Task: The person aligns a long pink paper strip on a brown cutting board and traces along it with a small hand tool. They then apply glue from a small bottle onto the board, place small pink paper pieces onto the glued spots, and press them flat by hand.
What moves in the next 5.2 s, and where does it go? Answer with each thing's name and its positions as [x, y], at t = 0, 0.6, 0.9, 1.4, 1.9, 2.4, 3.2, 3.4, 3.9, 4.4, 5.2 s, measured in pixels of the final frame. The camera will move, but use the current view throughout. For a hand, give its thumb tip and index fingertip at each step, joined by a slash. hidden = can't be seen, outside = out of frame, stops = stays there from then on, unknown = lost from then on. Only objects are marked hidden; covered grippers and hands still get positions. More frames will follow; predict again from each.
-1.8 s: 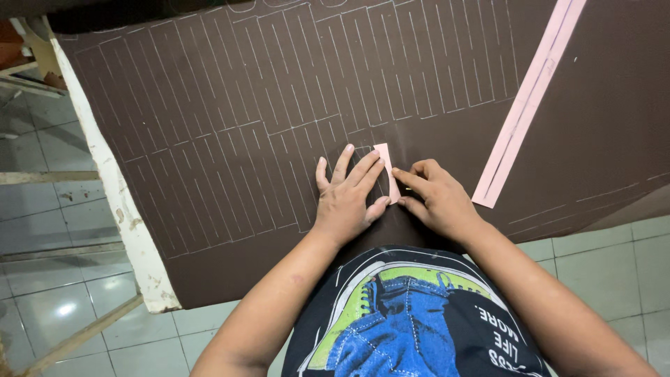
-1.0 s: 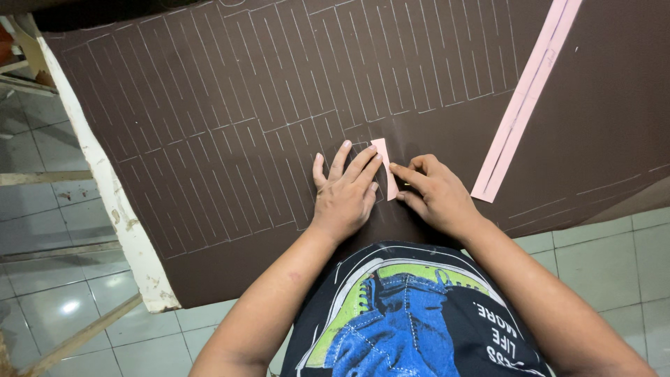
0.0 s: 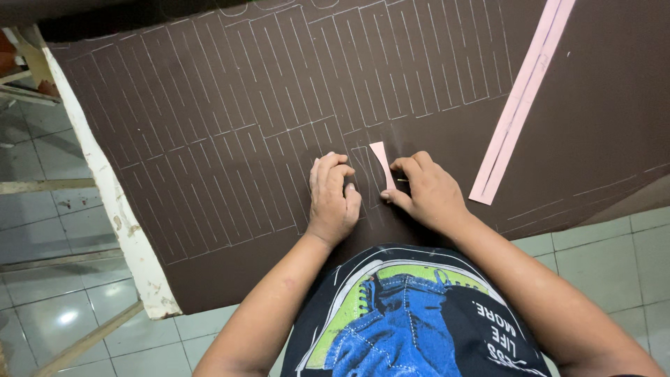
small pink hourglass-shaped paper template: [387, 172] [386, 172] [386, 172] [387, 170] [398, 167] [484, 156] [490, 150] [488, 148] [485, 149] [467, 160] [387, 169]
thin gold marking pen: [403, 179] [409, 187] [409, 187] [405, 182] [410, 191] hidden hidden hidden hidden [487, 171] [410, 173]
left hand: [351, 188]/[350, 172] [357, 188]/[360, 177] [356, 188]/[359, 176] [359, 189]/[362, 173] [376, 190]/[375, 157] [374, 193]/[377, 182] [376, 198]/[379, 177] [377, 221]/[384, 202] [360, 203]/[356, 183] [368, 206]/[370, 183] [368, 202]/[369, 185]
right hand: [383, 195]/[396, 168] [398, 200]/[389, 171] [398, 200]/[389, 171] [385, 197]/[397, 166] [399, 187]/[407, 168] [479, 160]/[495, 148] [472, 163]/[499, 147] [471, 162]/[501, 147] [474, 163]/[498, 151] [459, 168]/[468, 168] [390, 179]/[395, 178]

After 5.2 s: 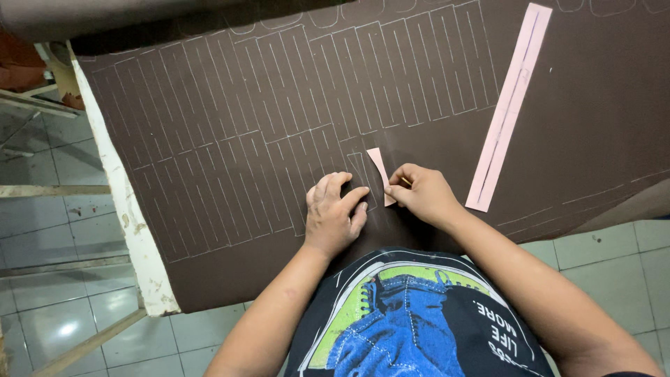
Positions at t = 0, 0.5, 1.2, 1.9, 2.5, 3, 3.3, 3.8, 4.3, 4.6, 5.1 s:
small pink hourglass-shaped paper template: [383, 177] [459, 158] [540, 174] [605, 171] [537, 80] [501, 34] [498, 37] [494, 39] stops
long pink paper strip: [511, 105] [511, 105] [511, 105] [444, 112] [416, 113] stops
thin gold marking pen: [405, 181] [474, 169] [557, 192] [632, 187] [563, 92] [525, 46] [517, 60] stops
left hand: [364, 208]/[365, 192] [365, 205]/[364, 185] [383, 197]/[378, 179] [454, 179]/[424, 153] [486, 91]/[484, 65] [497, 54]/[490, 14] [492, 59]/[487, 20] [487, 65]/[480, 25] stops
right hand: [386, 187]/[391, 187] [454, 163]/[461, 153] [537, 177]/[534, 171] [612, 181]/[603, 179] [545, 90]/[539, 86] [505, 38]/[502, 28] [498, 67]/[499, 34] [499, 68]/[498, 37] stops

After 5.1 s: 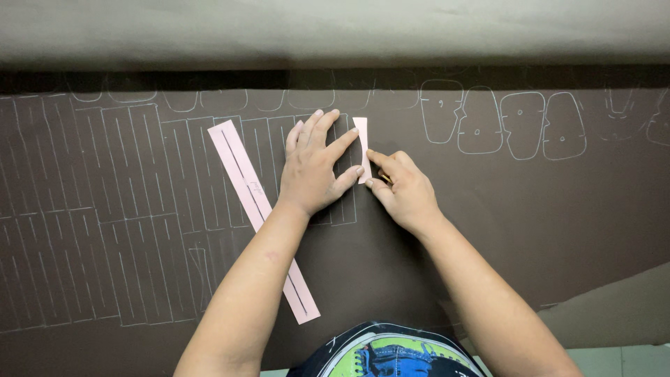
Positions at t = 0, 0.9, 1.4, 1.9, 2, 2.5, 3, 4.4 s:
thin gold marking pen: [384, 176] [384, 178] [387, 140] [371, 128] [371, 126] [360, 112] [374, 119] [372, 177]
left hand: [360, 171]/[354, 133] [362, 173]/[355, 135] [366, 174]/[366, 162] [384, 178]/[371, 145] [382, 177]/[372, 151] [360, 177]/[366, 158] [365, 171]/[364, 153] [362, 183]/[363, 151]
right hand: [366, 180]/[367, 150] [367, 179]/[368, 149] [388, 147]/[381, 136] [363, 131]/[368, 132] [362, 131]/[367, 129] [359, 112]/[363, 109] [373, 123]/[379, 118] [372, 181]/[375, 176]

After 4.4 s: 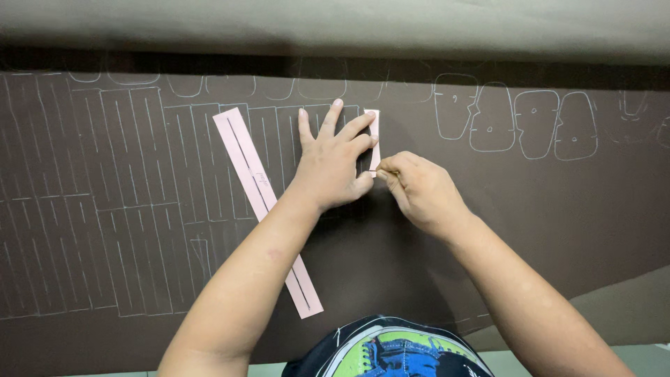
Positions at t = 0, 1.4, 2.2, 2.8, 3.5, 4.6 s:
small pink hourglass-shaped paper template: [376, 143] [393, 144] stops
thin gold marking pen: [381, 171] [409, 174] [410, 173] [411, 171] [402, 135] [406, 142]
left hand: [369, 176]/[372, 143] [382, 177]/[385, 131] [380, 176]/[389, 138] [386, 178]/[390, 140] [387, 174]/[394, 150] [388, 174]/[391, 153]
right hand: [381, 175]/[384, 170] [397, 179]/[401, 151] [394, 180]/[398, 153] [404, 173]/[400, 152] [400, 132]/[404, 128] [404, 145]/[410, 141]

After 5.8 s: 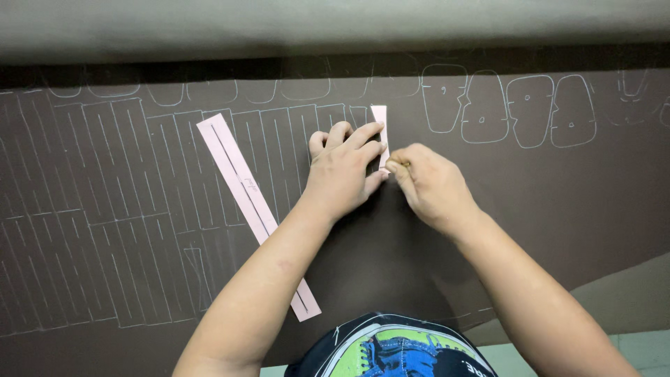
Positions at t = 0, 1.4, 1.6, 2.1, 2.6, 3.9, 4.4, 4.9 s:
small pink hourglass-shaped paper template: [384, 139] [402, 142] stops
thin gold marking pen: [399, 163] [415, 173] [418, 170] [416, 171] [423, 141] hidden hidden hidden
left hand: [383, 178]/[381, 149] [395, 173]/[396, 132] [393, 169]/[397, 132] [389, 166]/[397, 133] [396, 173]/[403, 143] [379, 167]/[396, 137] [393, 174]/[394, 139] [393, 175]/[395, 138]
right hand: [389, 166]/[394, 161] [410, 176]/[409, 145] [409, 174]/[409, 144] [408, 174]/[407, 146] [431, 151]/[424, 138] [408, 175]/[404, 137] stops

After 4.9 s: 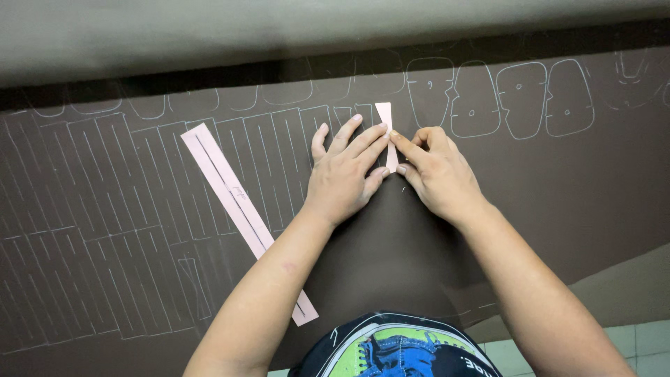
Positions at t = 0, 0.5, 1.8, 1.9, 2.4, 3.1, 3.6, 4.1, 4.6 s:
thin gold marking pen: hidden hidden hidden [414, 133] [395, 125] [400, 93] [403, 153] [411, 176] [408, 165]
left hand: [385, 173]/[385, 135] [384, 172]/[385, 134] [384, 173]/[389, 134] [383, 173]/[391, 138] [381, 174]/[394, 139] [388, 171]/[392, 144] stops
right hand: [401, 170]/[392, 135] [400, 171]/[391, 133] [403, 163]/[402, 136] [416, 141]/[411, 127] [395, 123]/[396, 119] [389, 95]/[394, 90] [406, 153]/[410, 146] [402, 180]/[404, 173] [399, 165]/[402, 159]

